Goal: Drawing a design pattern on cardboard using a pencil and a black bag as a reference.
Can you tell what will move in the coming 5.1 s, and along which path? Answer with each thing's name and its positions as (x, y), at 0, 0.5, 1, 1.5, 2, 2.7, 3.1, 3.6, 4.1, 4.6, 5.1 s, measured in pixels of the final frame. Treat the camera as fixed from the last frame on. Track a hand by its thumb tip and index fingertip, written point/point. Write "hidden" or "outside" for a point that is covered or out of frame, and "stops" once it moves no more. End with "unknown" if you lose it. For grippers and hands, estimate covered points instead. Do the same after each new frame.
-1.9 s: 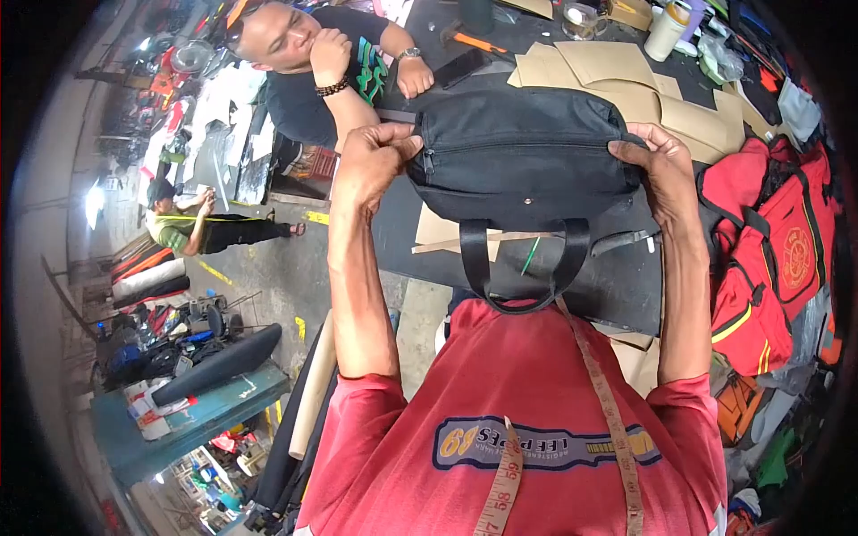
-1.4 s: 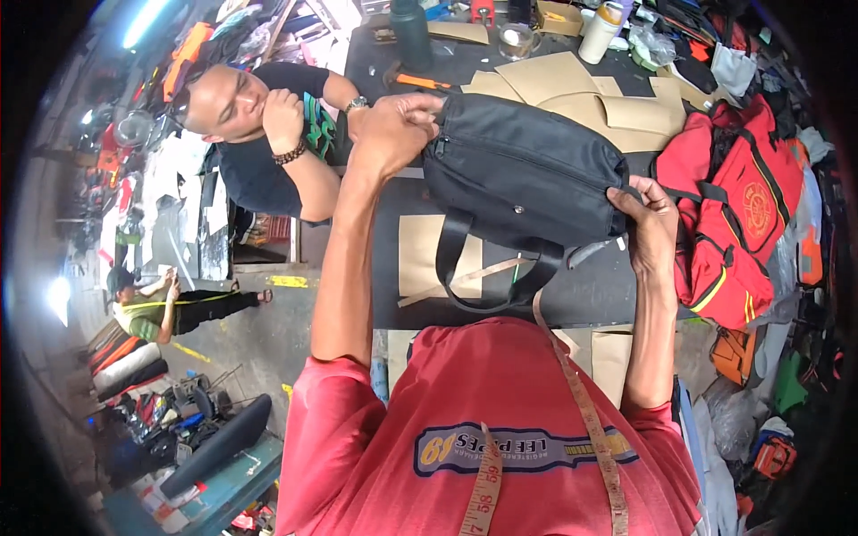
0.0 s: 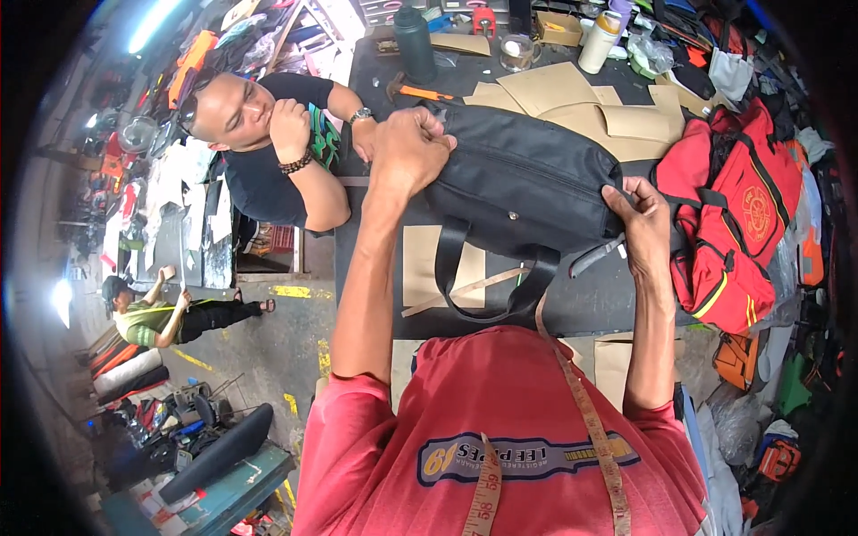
black zippered bag: (526, 178) (533, 177) (535, 174) (533, 177) (530, 174) (542, 185) stops
left hand: (449, 139)/(432, 141) (490, 102)/(488, 80) (493, 99)/(489, 81) (495, 106)/(493, 90) (478, 103)/(476, 87) (512, 111)/(505, 95) (512, 109)/(496, 99) (516, 96)/(516, 80) (515, 101)/(513, 85) (519, 86)/(520, 67) (514, 88)/(515, 76)
right hand: (605, 190)/(608, 184) (578, 237)/(599, 255) (584, 236)/(574, 238) (581, 231)/(576, 252) (583, 240)/(570, 250) (554, 269)/(554, 287) (550, 269)/(550, 283) (569, 289)/(591, 308) (531, 98)/(522, 94) (539, 88)/(537, 88) (539, 92)/(534, 87)

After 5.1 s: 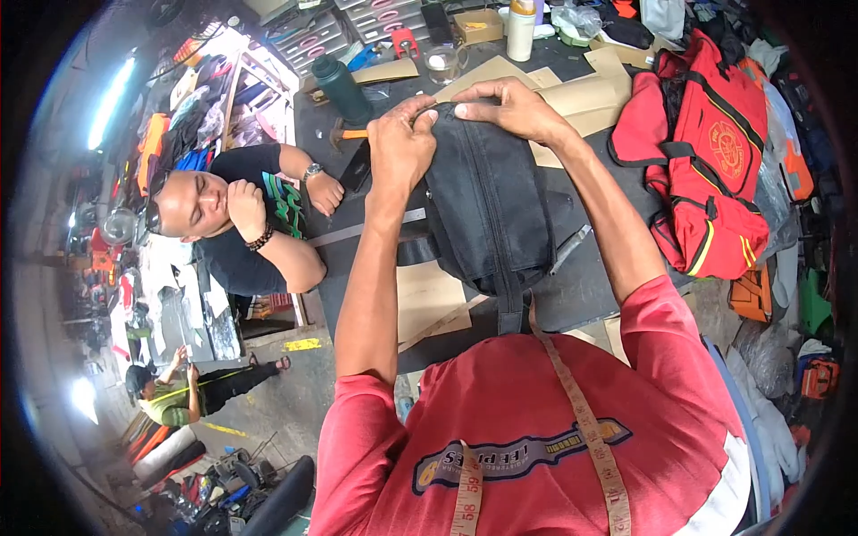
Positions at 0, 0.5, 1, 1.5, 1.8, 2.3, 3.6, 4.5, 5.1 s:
black zippered bag: (489, 204) (492, 203) (496, 199) (489, 196) (495, 198) (496, 191) (489, 179) (485, 183) (489, 169)
left hand: (432, 115)/(431, 101) (445, 110)/(446, 100) (445, 110)/(447, 98) (454, 104)/(452, 82) (459, 105)/(458, 85) (464, 94)/(468, 82) (454, 98)/(447, 81) (419, 106)/(404, 76) (459, 280)/(461, 251)
right hand: (458, 109)/(454, 105) (463, 111)/(461, 108) (469, 99)/(466, 103) (482, 102)/(483, 106) (485, 102)/(485, 104) (500, 92)/(498, 92) (468, 90)/(465, 91) (470, 96)/(471, 96) (482, 83)/(481, 86)

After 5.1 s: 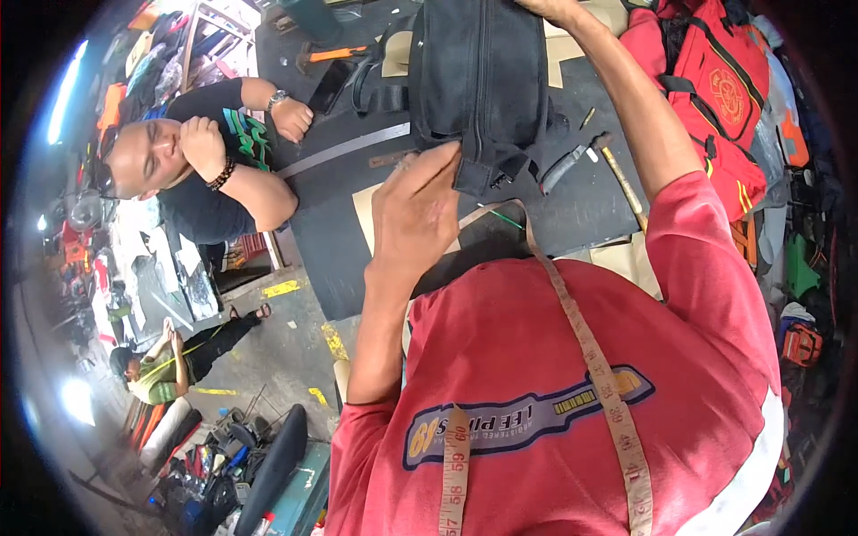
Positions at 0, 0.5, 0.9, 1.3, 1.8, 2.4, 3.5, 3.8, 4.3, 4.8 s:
black zippered bag: (479, 78) (482, 79) (482, 72) (479, 78) (488, 75) (491, 63) (501, 72) (497, 74) (508, 82) (524, 8)
left hand: (453, 191)/(455, 157) (453, 173)/(462, 147) (475, 164)/(472, 145) (456, 179)/(462, 161) (477, 131)/(486, 119) (522, 149)/(527, 137) (518, 166)/(529, 149) (507, 165)/(527, 153) (504, 209)/(501, 184) (519, 108)/(477, 50)
right hand: outside outside outside outside outside outside/(507, 1) (498, 7)/(498, 9) (493, 12)/(492, 14) (537, 82)/(564, 80) outside

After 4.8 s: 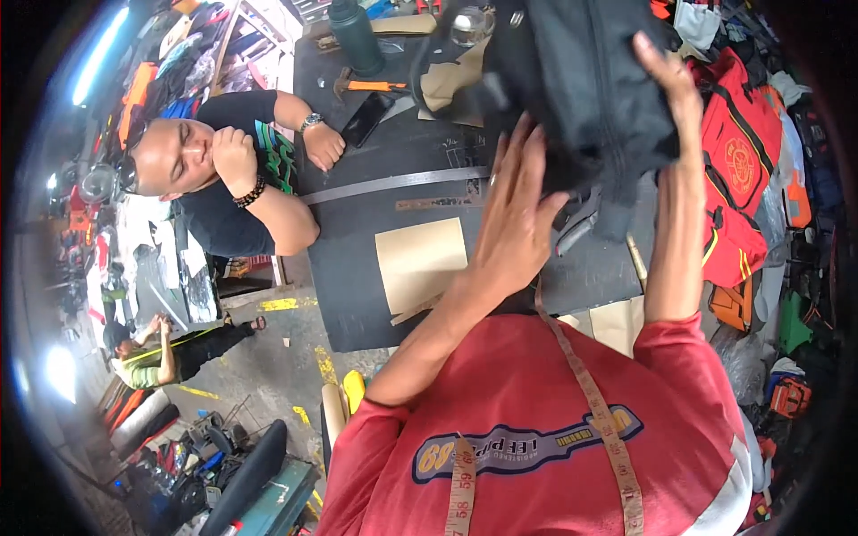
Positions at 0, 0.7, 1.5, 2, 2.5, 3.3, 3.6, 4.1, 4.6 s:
black zippered bag: (583, 87) (534, 97) (613, 121) stops
cardboard pattern with rounded corners: (399, 25) (399, 25) (399, 25) (399, 25) (399, 25) outside (444, 55) (447, 182) (407, 248)
left hand: (565, 191)/(537, 128) (397, 299)/(378, 271) (397, 303)/(381, 278) (405, 296)/(378, 275) (417, 295)/(396, 261) (425, 302)/(392, 274) (409, 268)/(388, 249) (432, 215)/(407, 190) (414, 279)/(397, 256)
right hand: (632, 34)/(624, 58) (609, 28)/(607, 39) (606, 184)/(614, 182) (553, 177)/(555, 173) (494, 104)/(492, 100) (435, 20)/(437, 8) (467, 77)/(463, 66) (469, 217)/(464, 190) (420, 290)/(409, 260)

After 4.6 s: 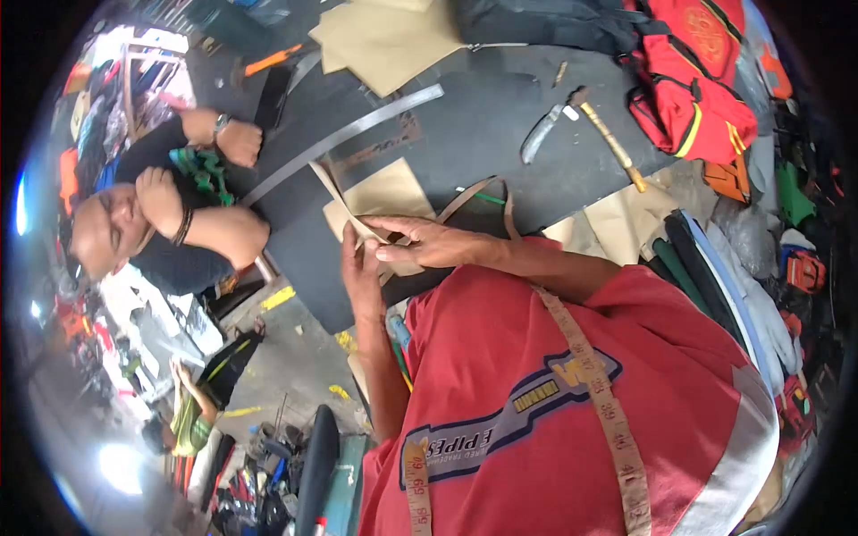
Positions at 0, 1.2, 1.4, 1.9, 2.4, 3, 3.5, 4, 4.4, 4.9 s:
cardboard pattern with rounded corners: (351, 214) (346, 246) (351, 259) (359, 265) (380, 268) (406, 213) (381, 217) (371, 229) stops
rectangular cardboard piece: (389, 201) (389, 201) (389, 201) (389, 201) (405, 204) (450, 156) stops
green pencil: (485, 197) hidden hidden (486, 197) hidden hidden (418, 195) (397, 214) (401, 207) (367, 218)
left hand: (374, 240)/(352, 221) (364, 262)/(337, 249) (353, 280)/(310, 270) (359, 292)/(303, 275) (353, 279)/(312, 251) (379, 220)/(366, 182) (349, 223)/(356, 179) (341, 229)/(332, 201) (339, 238)/(331, 229) (375, 242)/(338, 224)
right hand: (378, 255)/(360, 224) (469, 194)/(475, 183) (462, 192)/(462, 176) (422, 220)/(418, 192) (393, 181)/(384, 152) (496, 80)/(517, 48) (439, 143)/(405, 163) (388, 217)/(388, 200) (397, 218)/(393, 193) (357, 199)/(351, 192)

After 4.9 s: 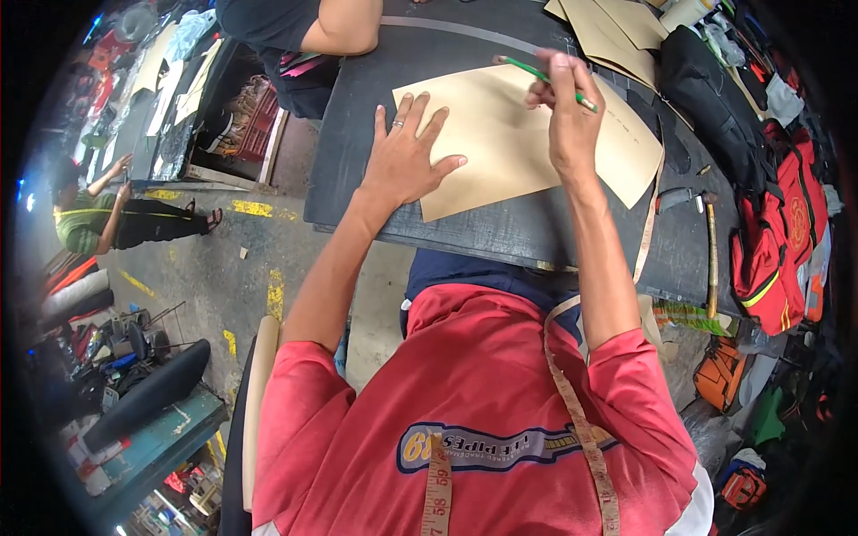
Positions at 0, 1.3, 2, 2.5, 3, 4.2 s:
green pencil: (547, 80) (481, 148) (482, 154) (479, 157) (477, 157) (503, 146)
left hand: (463, 161)/(443, 110) (437, 137)/(434, 108) unknown
right hand: (554, 58)/(535, 60) (462, 136)/(469, 145) (464, 141)/(474, 152) (463, 143)/(470, 151) (462, 142)/(471, 151) (482, 132)/(490, 143)

